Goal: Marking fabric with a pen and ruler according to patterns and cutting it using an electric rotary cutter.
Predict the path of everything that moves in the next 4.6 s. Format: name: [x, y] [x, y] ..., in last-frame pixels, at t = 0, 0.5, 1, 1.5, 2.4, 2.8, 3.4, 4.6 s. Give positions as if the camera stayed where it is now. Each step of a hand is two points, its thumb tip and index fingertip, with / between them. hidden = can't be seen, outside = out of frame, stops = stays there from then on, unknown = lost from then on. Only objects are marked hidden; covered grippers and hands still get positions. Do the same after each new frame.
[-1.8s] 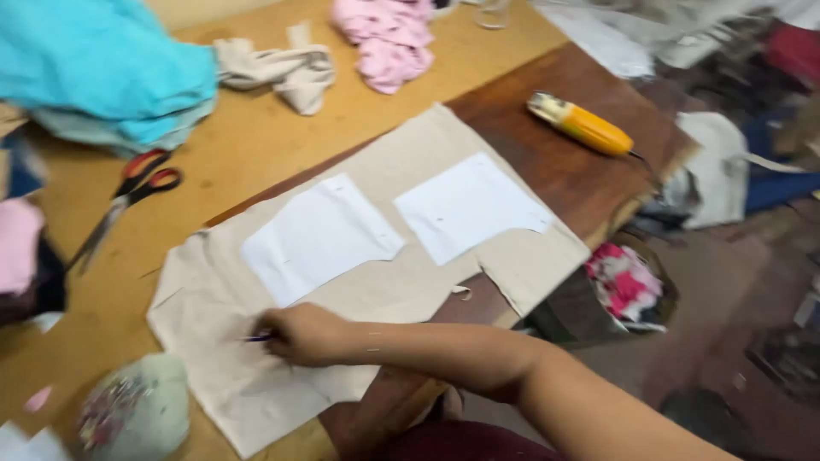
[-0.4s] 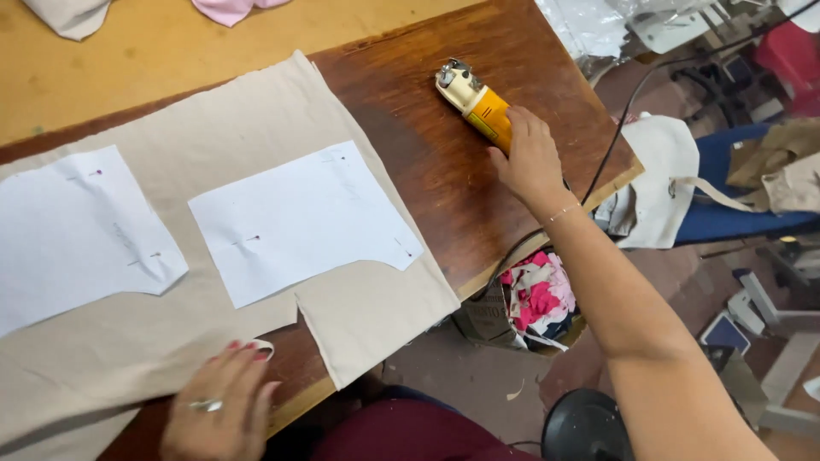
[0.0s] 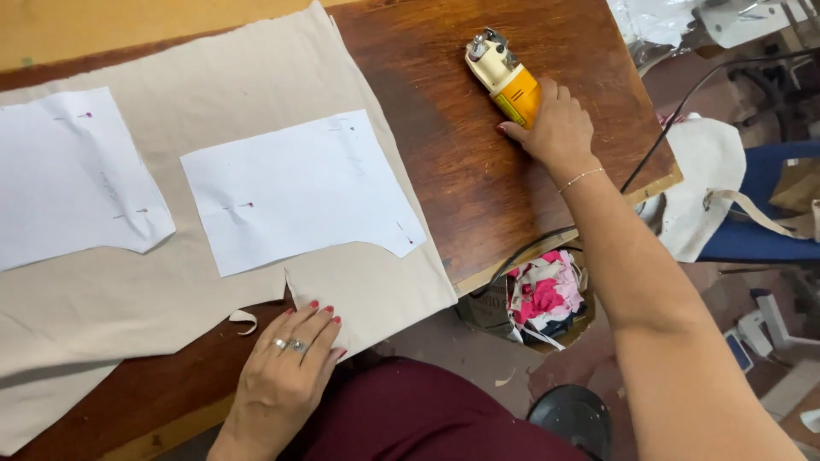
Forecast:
yellow electric rotary cutter: [518, 95] [526, 127] [512, 266] [526, 287] [511, 221] [502, 197] [494, 200] [453, 222]
large beige fabric: [167, 282] [167, 282] [167, 282] [167, 282] [197, 272] [208, 261] [204, 256] [191, 250]
left hand: [338, 341]/[336, 321] [400, 328]/[402, 272] [403, 324]/[406, 272] [399, 301]/[386, 263] [425, 299]/[419, 309] [415, 297]/[421, 299] [417, 296]/[426, 299] [417, 308]/[428, 313]
right hand: [500, 128]/[543, 85] [515, 151]/[551, 115] [551, 277]/[520, 270] [562, 333]/[545, 298] [566, 239]/[534, 216] [545, 220]/[518, 199] [534, 224]/[505, 205] [497, 249]/[465, 228]

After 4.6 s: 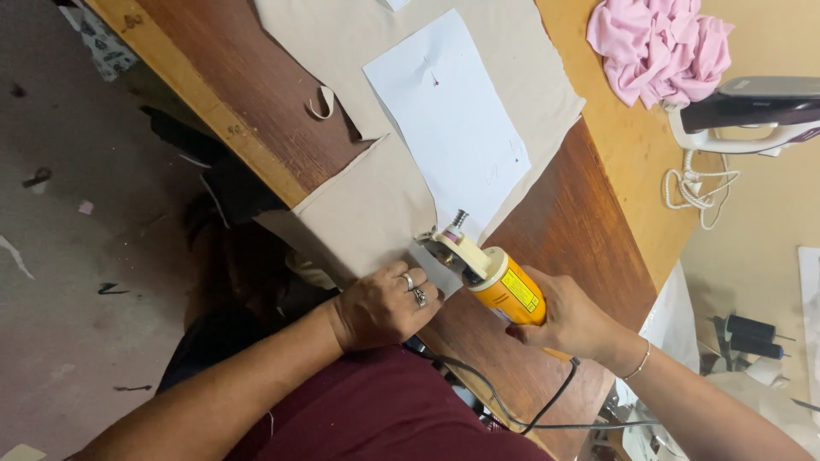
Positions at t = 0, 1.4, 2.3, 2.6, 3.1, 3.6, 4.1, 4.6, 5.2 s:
yellow electric rotary cutter: [505, 288] [461, 367] [452, 348] [454, 344] [464, 310] [475, 283] [481, 254] [479, 219] [467, 183]
large beige fabric: [343, 38] [341, 35] [340, 29] [341, 26] [336, 25] [331, 14] outside outside outside
left hand: [436, 290]/[424, 305] [420, 258]/[415, 274] [414, 261]/[414, 273] [416, 258]/[411, 272] [409, 257]/[404, 271] [401, 259]/[398, 273] [416, 249]/[411, 262] [394, 269]/[385, 277] [395, 269]/[389, 280]
right hand: [507, 342]/[503, 302] [443, 404]/[454, 382] [424, 376]/[436, 373] [427, 374]/[443, 364] [439, 336]/[450, 335] [455, 315]/[465, 296] [464, 290]/[478, 266] [466, 262]/[474, 226] [457, 225]/[464, 204]

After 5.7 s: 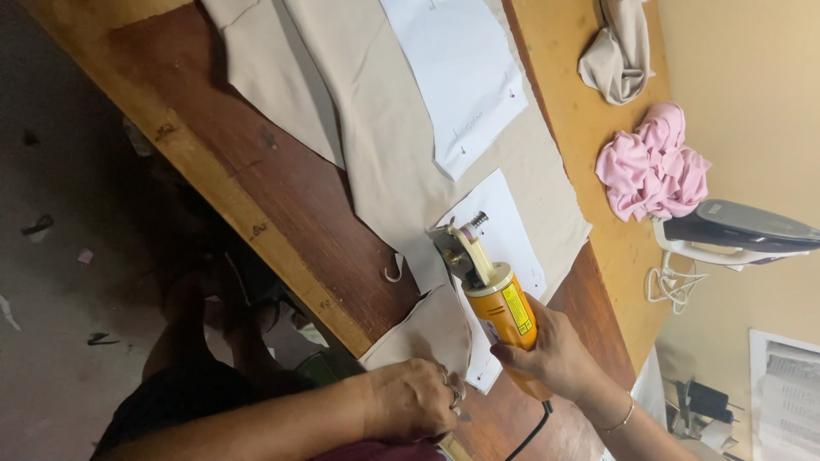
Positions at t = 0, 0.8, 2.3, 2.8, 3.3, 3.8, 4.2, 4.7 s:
yellow electric rotary cutter: [497, 302] [508, 340] [415, 332] [403, 308] [413, 294] [436, 270] [445, 260] [469, 235]
large beige fabric: [391, 154] [391, 154] [289, 127] [281, 96] [274, 106] stops
beige fabric corner offcut: [425, 338] [431, 369] hidden hidden hidden hidden hidden hidden
left hand: [442, 416]/[435, 420] [432, 444]/[466, 451] [441, 186]/[477, 171] [440, 173]/[486, 156] [441, 173]/[486, 156] [441, 172]/[488, 152] [441, 171]/[488, 151] [437, 175]/[495, 142]
right hand: [489, 351]/[492, 321] [506, 387]/[503, 355] [375, 352]/[386, 353] [365, 311]/[376, 323] [378, 286]/[387, 307] [403, 264]/[405, 286] [412, 257]/[415, 283] [440, 228]/[438, 252]

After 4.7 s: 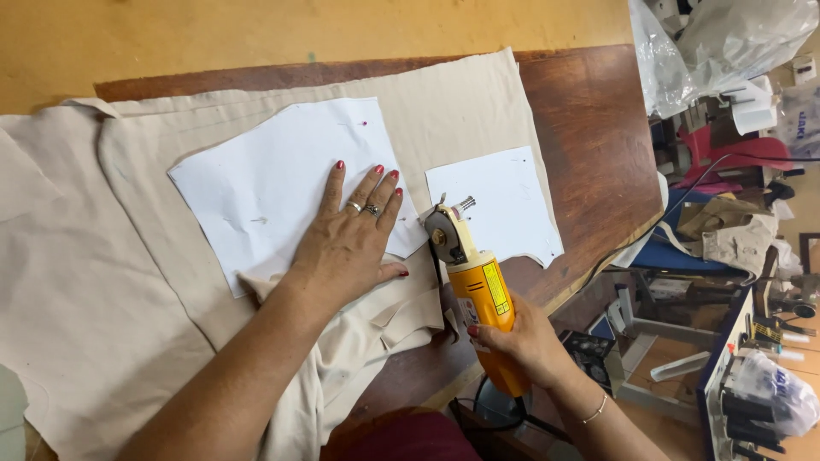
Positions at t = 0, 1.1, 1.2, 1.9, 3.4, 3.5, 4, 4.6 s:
yellow electric rotary cutter: [478, 287] [457, 202] [456, 193] [612, 212] [606, 315] [606, 310] [606, 304] [604, 301]
left hand: [411, 271]/[401, 191] [407, 273]/[394, 188] [407, 272]/[394, 188] [413, 281]/[403, 195] [543, 260]/[542, 256] [549, 259]/[547, 255] [558, 245]/[565, 251] [546, 248]/[558, 253]
right hand: [471, 330]/[476, 315] [442, 242]/[457, 229] [439, 233]/[454, 219] [635, 248]/[581, 236] [604, 349]/[602, 334] [605, 343]/[603, 329] [612, 337]/[606, 324] [609, 332]/[602, 316]

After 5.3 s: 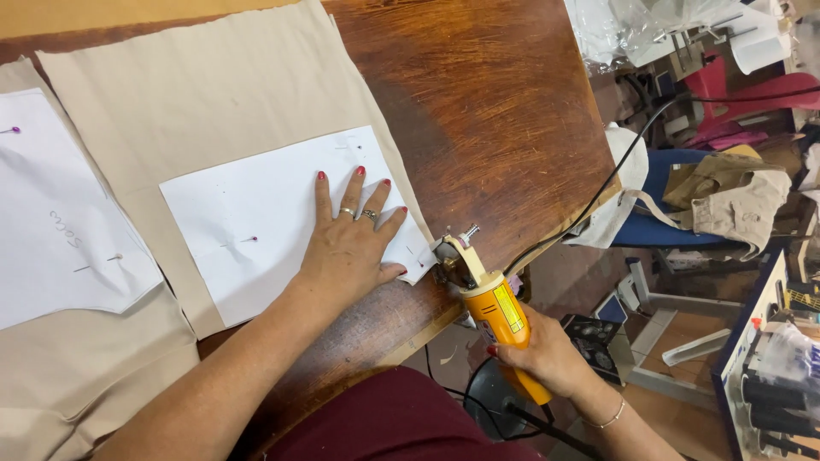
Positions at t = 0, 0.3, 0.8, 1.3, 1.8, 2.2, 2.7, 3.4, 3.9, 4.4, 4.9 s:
yellow electric rotary cutter: [493, 309] [492, 301] [486, 288] [480, 269] [471, 248] [462, 232] [450, 207] [437, 173] [426, 123] [449, 38] [532, 74]
long thin beige fabric strip: hidden hidden hidden hidden hidden hidden hidden [380, 180] [380, 180] [408, 120] [438, 133]
left hand: [404, 271]/[404, 211] [404, 268]/[403, 208] [407, 270]/[395, 200] [393, 227]/[378, 186] [384, 229]/[369, 154] [386, 228]/[365, 147] unknown
right hand: [492, 350]/[498, 324] [489, 344]/[498, 321] [487, 332]/[493, 309] [479, 312]/[487, 288] [466, 291]/[475, 274] [457, 274]/[468, 258] [444, 254]/[456, 237] [429, 220]/[445, 208] [422, 172]/[438, 154] [460, 76]/[460, 54] [568, 99]/[536, 87]

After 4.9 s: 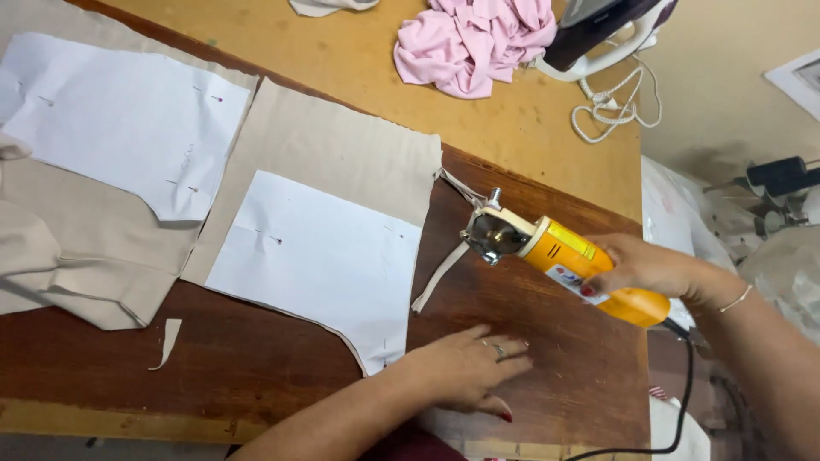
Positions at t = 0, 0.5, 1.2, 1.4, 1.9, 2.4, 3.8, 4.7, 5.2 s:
yellow electric rotary cutter: [565, 259] [520, 240] [506, 232] [503, 231] [494, 230] [479, 223] [401, 190] [326, 156] [308, 151]
left hand: [505, 411]/[519, 348] [405, 294]/[396, 244] [408, 293]/[395, 240] [408, 293]/[396, 240] [407, 294]/[394, 240] [372, 281]/[353, 225] [345, 278]/[300, 209] stops
right hand: [588, 294]/[567, 274] [528, 276]/[523, 253] [515, 266]/[509, 241] [512, 265]/[505, 240] [503, 263]/[496, 238] [490, 258]/[482, 230] [415, 227]/[409, 197] [337, 197]/[339, 164] [318, 192]/[322, 159]

